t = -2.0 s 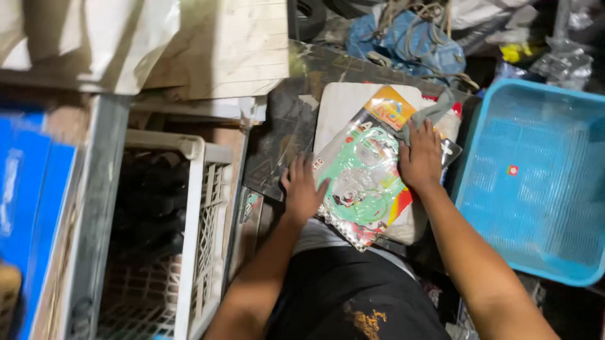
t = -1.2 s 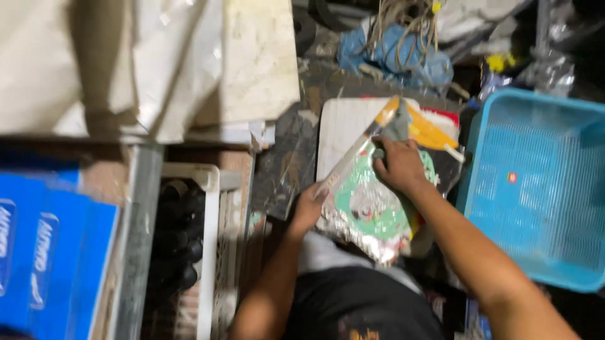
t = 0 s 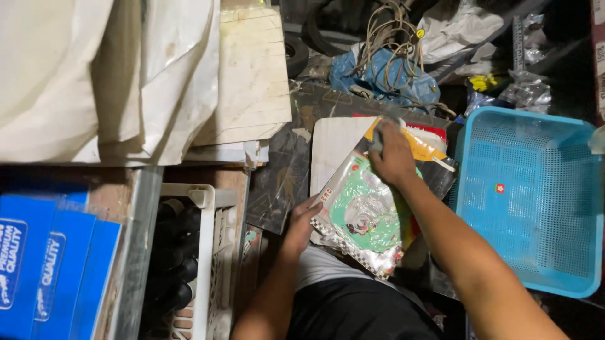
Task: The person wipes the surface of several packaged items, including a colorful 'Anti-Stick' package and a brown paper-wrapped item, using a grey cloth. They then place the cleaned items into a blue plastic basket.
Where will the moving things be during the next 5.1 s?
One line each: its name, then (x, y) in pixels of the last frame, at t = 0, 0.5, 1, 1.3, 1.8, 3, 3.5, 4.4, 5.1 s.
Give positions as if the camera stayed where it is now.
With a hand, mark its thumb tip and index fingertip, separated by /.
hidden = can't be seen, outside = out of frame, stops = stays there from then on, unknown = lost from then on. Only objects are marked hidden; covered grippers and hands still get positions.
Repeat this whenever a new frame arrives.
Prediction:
Anti-Stick green gasket package: (378, 196) (388, 195) (385, 196) (385, 195) (381, 185) (385, 186) (387, 189) stops
grey cloth: (378, 138) (336, 154) (310, 200) (328, 177) (305, 210) (337, 227) (385, 201) (407, 184) (374, 190)
left hand: (322, 203)/(322, 194) (313, 196)/(323, 194) (298, 199)/(318, 191) (297, 198)/(314, 188) (297, 194)/(312, 186) (323, 199)/(318, 188) (324, 200)/(320, 187) (325, 203)/(321, 191) (321, 203)/(318, 192)
right hand: (371, 151)/(381, 125) (335, 197)/(327, 171) (332, 225)/(317, 203) (341, 206)/(334, 186) (317, 245)/(309, 219) (352, 253)/(349, 242) (361, 233)/(371, 206) (389, 201)/(396, 180) (364, 221)/(360, 203)

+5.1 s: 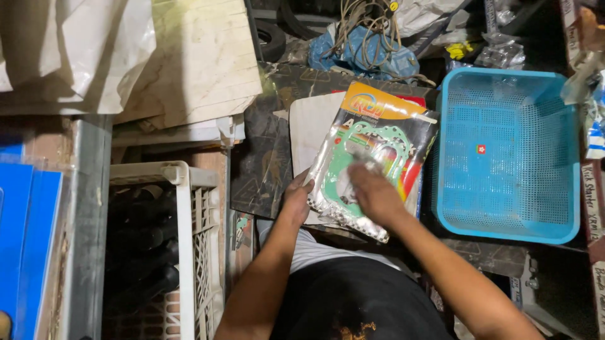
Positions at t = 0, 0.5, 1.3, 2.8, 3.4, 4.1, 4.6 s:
Anti-Stick green gasket package: (372, 161) (372, 156) (361, 159) (372, 147) (377, 143) (384, 135) (383, 135)
grey cloth: (362, 159) (376, 149) (383, 163) (371, 182) (359, 177) (368, 212) (379, 193)
left hand: (313, 180)/(309, 170) (312, 177)/(309, 167) (301, 180)/(297, 169) (321, 183)/(316, 172) (330, 174)/(330, 166) (337, 187)/(331, 170) (337, 189)/(332, 173)
right hand: (356, 191)/(350, 174) (361, 177)/(361, 154) (377, 173)/(387, 152) (364, 213)/(364, 185) (340, 205)/(353, 175) (364, 218)/(363, 212) (372, 201)/(377, 181)

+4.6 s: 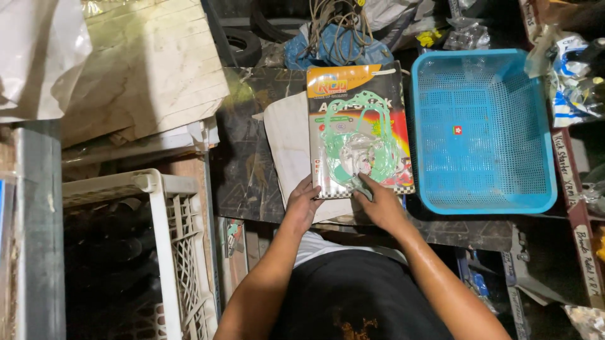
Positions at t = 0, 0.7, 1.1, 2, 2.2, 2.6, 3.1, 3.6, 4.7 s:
Anti-Stick green gasket package: (359, 130) (344, 125) (344, 124) (341, 126) (341, 127) (340, 127) (340, 128) (339, 131) (333, 128)
grey cloth: (361, 187) (354, 179) (350, 170) (347, 168) (364, 158) (374, 147) (355, 140) (351, 148) (347, 110)
right hand: (355, 196)/(358, 176) (358, 186)/(352, 179) (352, 175)/(344, 168) (332, 206)/(339, 178) (353, 184)/(359, 162) (364, 166)/(373, 148) (330, 186)/(341, 155) (342, 178)/(349, 160) (345, 145)/(343, 119)

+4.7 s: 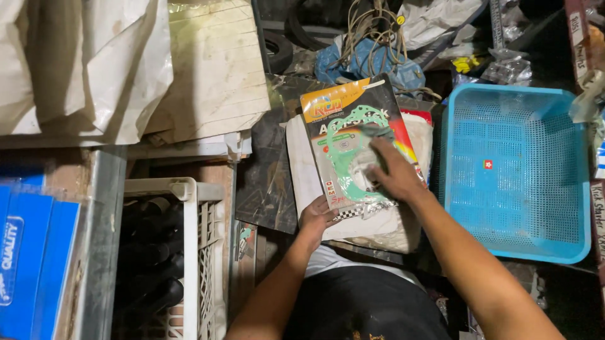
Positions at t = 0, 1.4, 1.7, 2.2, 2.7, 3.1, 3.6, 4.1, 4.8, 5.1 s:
Anti-Stick green gasket package: (359, 148) (355, 144) (355, 145) (372, 164) (376, 170) (378, 168) (377, 166) (381, 168) (378, 169) (377, 165)
grey cloth: (376, 133) (383, 108) (388, 95) (410, 95) (403, 119) (368, 130) (394, 132) (378, 144) (361, 172) (414, 162)
left hand: (338, 213)/(332, 195) (339, 212)/(334, 197) (339, 211)/(333, 195) (341, 230)/(343, 213) (343, 213)/(342, 214) (344, 214)/(343, 213) (344, 213)/(343, 211) stops
right hand: (370, 168)/(371, 142) (357, 141)/(368, 119) (356, 132)/(373, 109) (371, 125)/(394, 106) (368, 147)/(389, 126) (353, 172)/(357, 148) (382, 168)/(384, 145) (383, 181)/(380, 161) (372, 209)/(367, 193) (391, 182)/(404, 163)

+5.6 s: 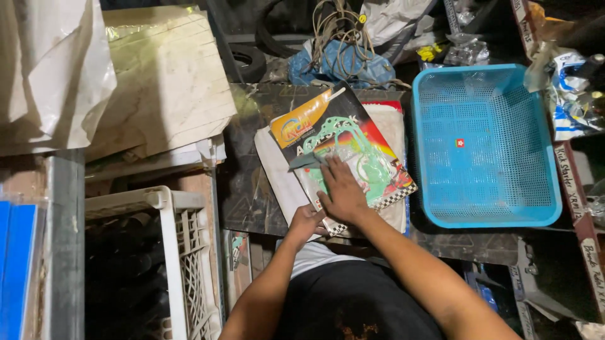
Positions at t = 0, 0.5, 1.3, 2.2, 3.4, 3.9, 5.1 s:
Anti-Stick green gasket package: (342, 159) (344, 157) (338, 128) (477, 146) (474, 153) stops
grey cloth: (307, 161) (334, 149) (394, 137) (524, 183) (359, 203) (424, 171) (349, 152)
white-backed green gasket package: (281, 179) (281, 179) (281, 179) (281, 179) (320, 171) (397, 148) (364, 178)
left hand: (326, 210)/(327, 210) (326, 207)/(325, 206) (320, 171)/(322, 164) (458, 185)/(436, 185) (291, 183)/(275, 188) (348, 171)/(341, 165) (349, 207)/(337, 168)
right hand: (318, 193)/(322, 165) (353, 178)/(347, 158) (396, 165)/(400, 145) (528, 189)/(518, 175) (372, 188)/(378, 174) (451, 153)/(440, 148) (350, 200)/(350, 173)

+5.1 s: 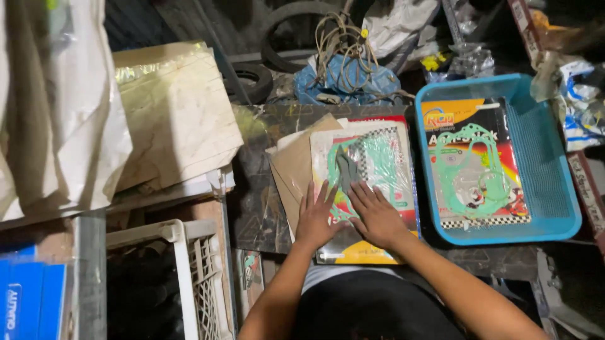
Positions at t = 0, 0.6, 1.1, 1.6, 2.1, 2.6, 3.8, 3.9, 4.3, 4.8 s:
grey cloth: (347, 172) (394, 154) (381, 160) (380, 160) (380, 158) (380, 163) (380, 161) (380, 159) (329, 174) (356, 135)
white-backed green gasket package: (363, 195) (361, 198) (358, 195) (355, 193) (357, 191) (356, 195) (354, 193) (355, 191) (372, 194) (376, 198)
left hand: (349, 226)/(336, 188) (349, 226)/(351, 208) (333, 214)/(330, 197) (321, 202)/(307, 177) (328, 213)/(326, 195) (326, 208)/(328, 199) (314, 191)/(313, 184) (312, 187)/(303, 177) (325, 195)/(322, 208) (330, 199)/(323, 213)
right hand: (350, 219)/(349, 192) (389, 199)/(389, 174) (377, 205)/(373, 181) (376, 202)/(372, 182) (376, 200)/(373, 182) (376, 204)/(374, 185) (376, 202)/(373, 182) (376, 201)/(373, 182) (341, 204)/(334, 186) (332, 171)/(340, 149)

